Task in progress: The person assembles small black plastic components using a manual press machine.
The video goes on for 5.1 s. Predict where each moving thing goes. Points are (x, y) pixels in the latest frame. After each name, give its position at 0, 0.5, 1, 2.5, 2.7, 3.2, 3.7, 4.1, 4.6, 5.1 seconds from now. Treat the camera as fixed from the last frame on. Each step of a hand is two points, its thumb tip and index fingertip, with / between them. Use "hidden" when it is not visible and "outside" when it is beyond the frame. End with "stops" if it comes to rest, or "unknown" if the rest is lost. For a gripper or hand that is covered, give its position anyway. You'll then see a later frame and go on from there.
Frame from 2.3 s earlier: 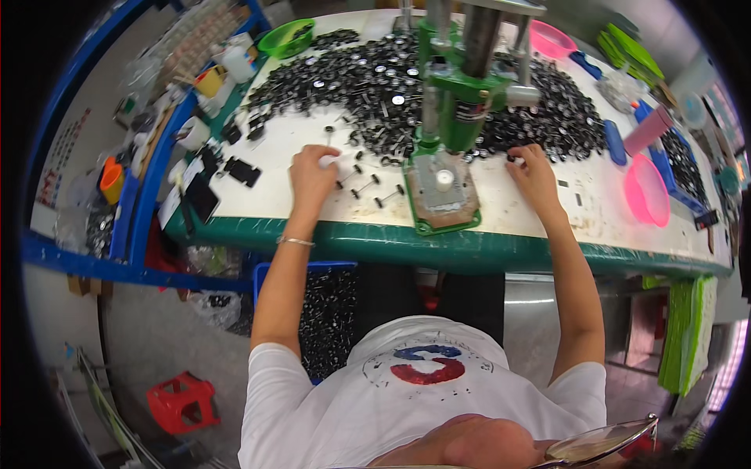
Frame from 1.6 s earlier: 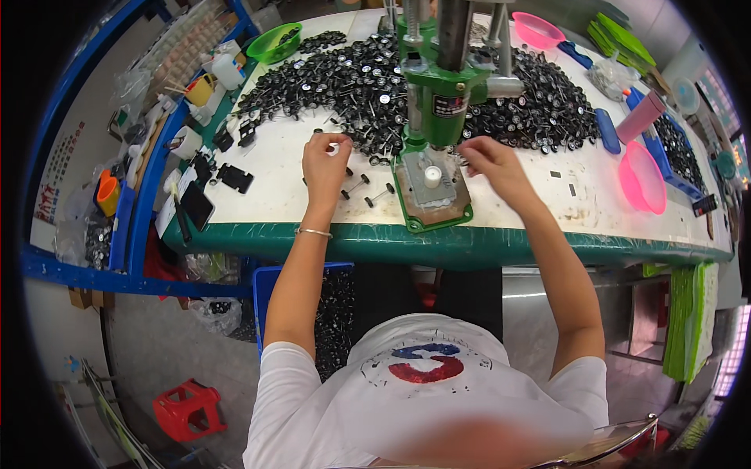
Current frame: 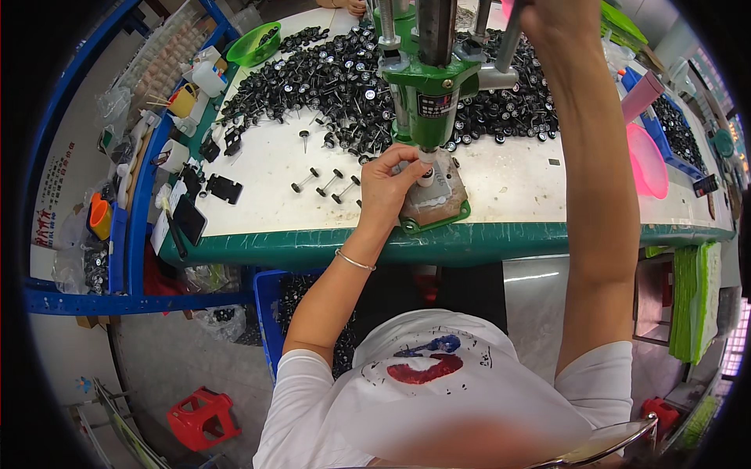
metal press lever: (514, 26) (563, 45) (499, 12) (498, 25) (498, 25) (498, 25) (526, 36) (563, 57) (500, 28) (497, 25)
axle with black wheel: (422, 164) (431, 163) (386, 163) hidden hidden hidden hidden hidden hidden hidden
small black wheel: (426, 175) (432, 174) (383, 188) hidden hidden hidden hidden hidden hidden hidden
axle with black wheel: hidden hidden hidden (397, 153) (423, 161) (427, 158) (428, 160) (432, 163) (426, 154) (335, 170)
small black wheel: hidden hidden hidden (429, 169) (430, 169) (427, 172) (429, 172) (432, 174) (426, 169) (342, 176)
left hand: (428, 166)/(428, 160) (433, 166)/(433, 159) (381, 159)/(379, 158) (394, 164)/(393, 157) (426, 168)/(424, 163) (430, 162)/(429, 154) (431, 165)/(431, 159) (432, 167)/(432, 161) (424, 159)/(424, 154) (338, 173)/(332, 174)

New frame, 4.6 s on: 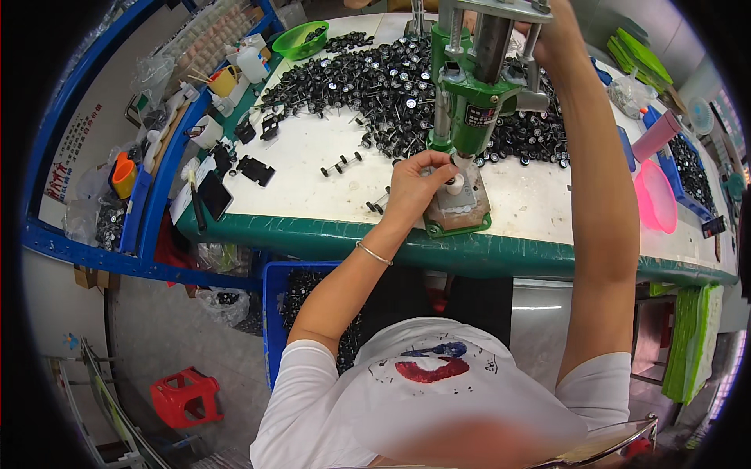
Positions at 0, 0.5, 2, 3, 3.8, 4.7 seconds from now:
metal press lever: (534, 59) (530, 55) (530, 55) (535, 58) (551, 60) (535, 57)
axle with black wheel: (454, 165) (365, 171) hidden hidden hidden hidden
small black wheel: (453, 179) (371, 178) hidden hidden hidden hidden
axle with black wheel: hidden hidden (427, 160) (456, 167) (458, 171) hidden
left hand: (452, 170)/(452, 165) (368, 173)/(362, 174) (427, 170)/(429, 164) (459, 173)/(458, 169) (458, 174)/(457, 170) (397, 164)/(395, 159)
right hand: outside (523, 138)/(524, 132) (458, 188)/(454, 174) outside outside/(600, 10) (501, 171)/(501, 160)

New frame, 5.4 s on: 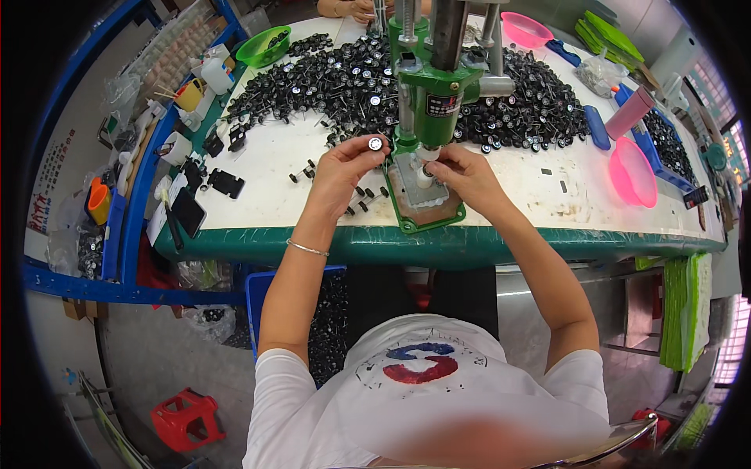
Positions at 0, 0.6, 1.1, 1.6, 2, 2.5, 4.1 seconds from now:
metal press lever: (496, 41) (496, 41) (496, 42) (525, 54) (536, 59) (505, 40) (494, 40)
axle with black wheel: (374, 145) (426, 161) (424, 160) (422, 166) (429, 166) (350, 173) hidden
small black wheel: (427, 170) (426, 175) (426, 175) (423, 176) (428, 176) (355, 171) hidden
left hand: (378, 152)/(381, 138) (428, 172)/(427, 163) (427, 167)/(428, 160) (424, 171)/(422, 167) (429, 171)/(430, 166) (351, 179)/(347, 176) (413, 170)/(412, 160)
right hand: (430, 168)/(429, 166) (487, 102)/(472, 99) outside outside/(573, 30) (590, 2)/(588, 44) (511, 16)/(499, 23) (434, 155)/(429, 158)

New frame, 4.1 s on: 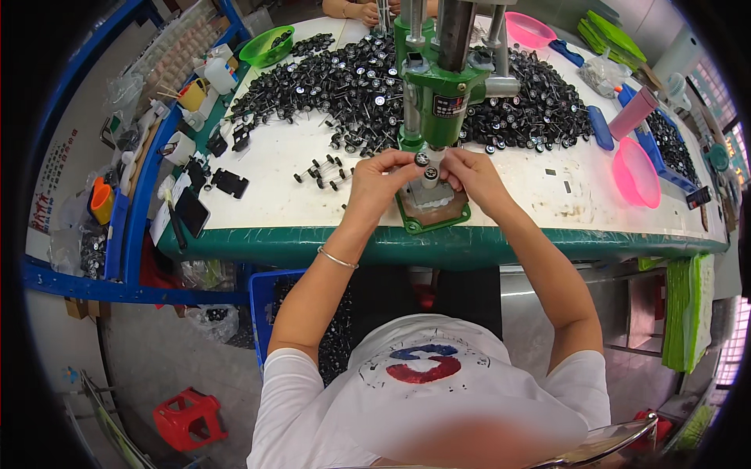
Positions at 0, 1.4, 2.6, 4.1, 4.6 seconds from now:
metal press lever: (501, 41) (525, 53) (532, 58) (501, 42) (501, 42)
axle with black wheel: hidden hidden hidden (372, 139) (415, 156)
small black wheel: hidden hidden hidden (443, 164) (429, 173)
left hand: (420, 170)/(419, 160) (435, 169)/(435, 163) (435, 170)/(433, 164) (369, 137)/(369, 136) (414, 168)/(415, 160)
right hand: (441, 155)/(435, 158) outside/(573, 7) outside/(582, 22) (445, 166)/(444, 156) (435, 175)/(434, 158)

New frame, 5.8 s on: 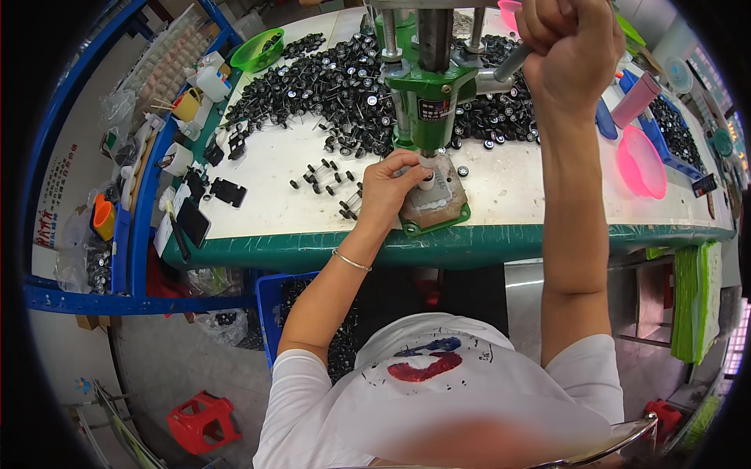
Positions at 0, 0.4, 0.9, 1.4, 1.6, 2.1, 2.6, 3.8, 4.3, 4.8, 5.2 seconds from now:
metal press lever: (523, 52) (529, 50) (491, 34) (488, 33) (488, 33) (488, 33) (488, 33) (523, 55) (500, 30) (490, 34) (486, 30)
axle with black wheel: (426, 165) (425, 165) (352, 176) hidden hidden hidden hidden hidden hidden hidden hidden
small black wheel: (427, 177) (426, 178) (360, 174) hidden hidden hidden hidden hidden hidden hidden hidden
axle with black wheel: hidden hidden hidden (352, 151) (344, 149) (384, 154) (417, 162) (425, 166) (424, 164) (305, 183) hidden
small black wheel: (462, 171) (462, 171) (462, 171) (459, 171) (462, 161) (431, 171) (425, 175) (427, 177) (425, 175) (304, 187) hidden
bunch of assembled wheel axles: hidden hidden hidden hidden hidden (330, 194) (330, 194) (330, 194) (330, 194) (330, 194) (355, 198)
left hand: (428, 172)/(429, 166) (427, 168)/(426, 163) (354, 181)/(353, 175) (354, 156)/(351, 150) (350, 148)/(348, 145) (384, 162)/(384, 149) (416, 173)/(414, 164) (428, 171)/(426, 164) (427, 167)/(425, 161) (318, 180)/(304, 173) (387, 210)/(353, 174)
right hand: outside/(595, 27) outside/(572, 19) outside (464, 177)/(460, 165) (465, 164)/(461, 158) (431, 166)/(428, 167) (443, 148)/(432, 149) outside/(585, 34) outside outside (535, 57)/(516, 57)

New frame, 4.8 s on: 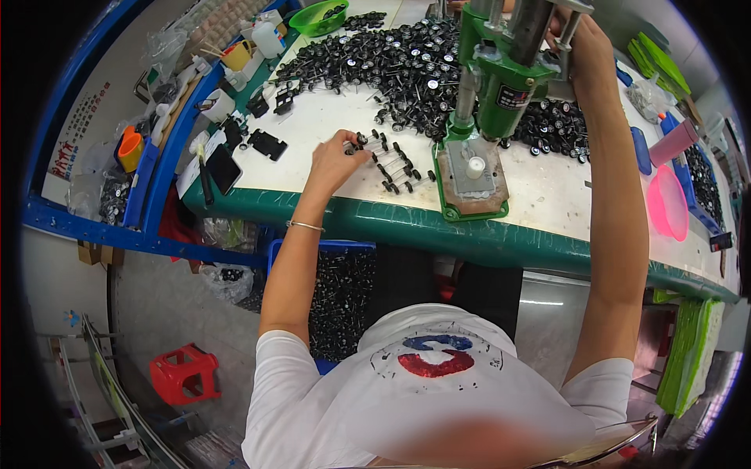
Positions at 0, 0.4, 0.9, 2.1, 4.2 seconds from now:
bunch of assembled wheel axles: (391, 164) (412, 167) (375, 194) hidden hidden
axle with black wheel: hidden hidden hidden (387, 130) (435, 159)
small black wheel: hidden hidden hidden (586, 156) (534, 175)
left hand: (367, 147)/(353, 139) (430, 191)/(403, 149) (365, 214)/(363, 201) (401, 132)/(394, 129) (434, 166)/(435, 160)
right hand: (561, 2)/(544, 5) (599, 80)/(582, 76) (571, 153)/(563, 156) (586, 156)/(589, 151) (528, 183)/(532, 171)

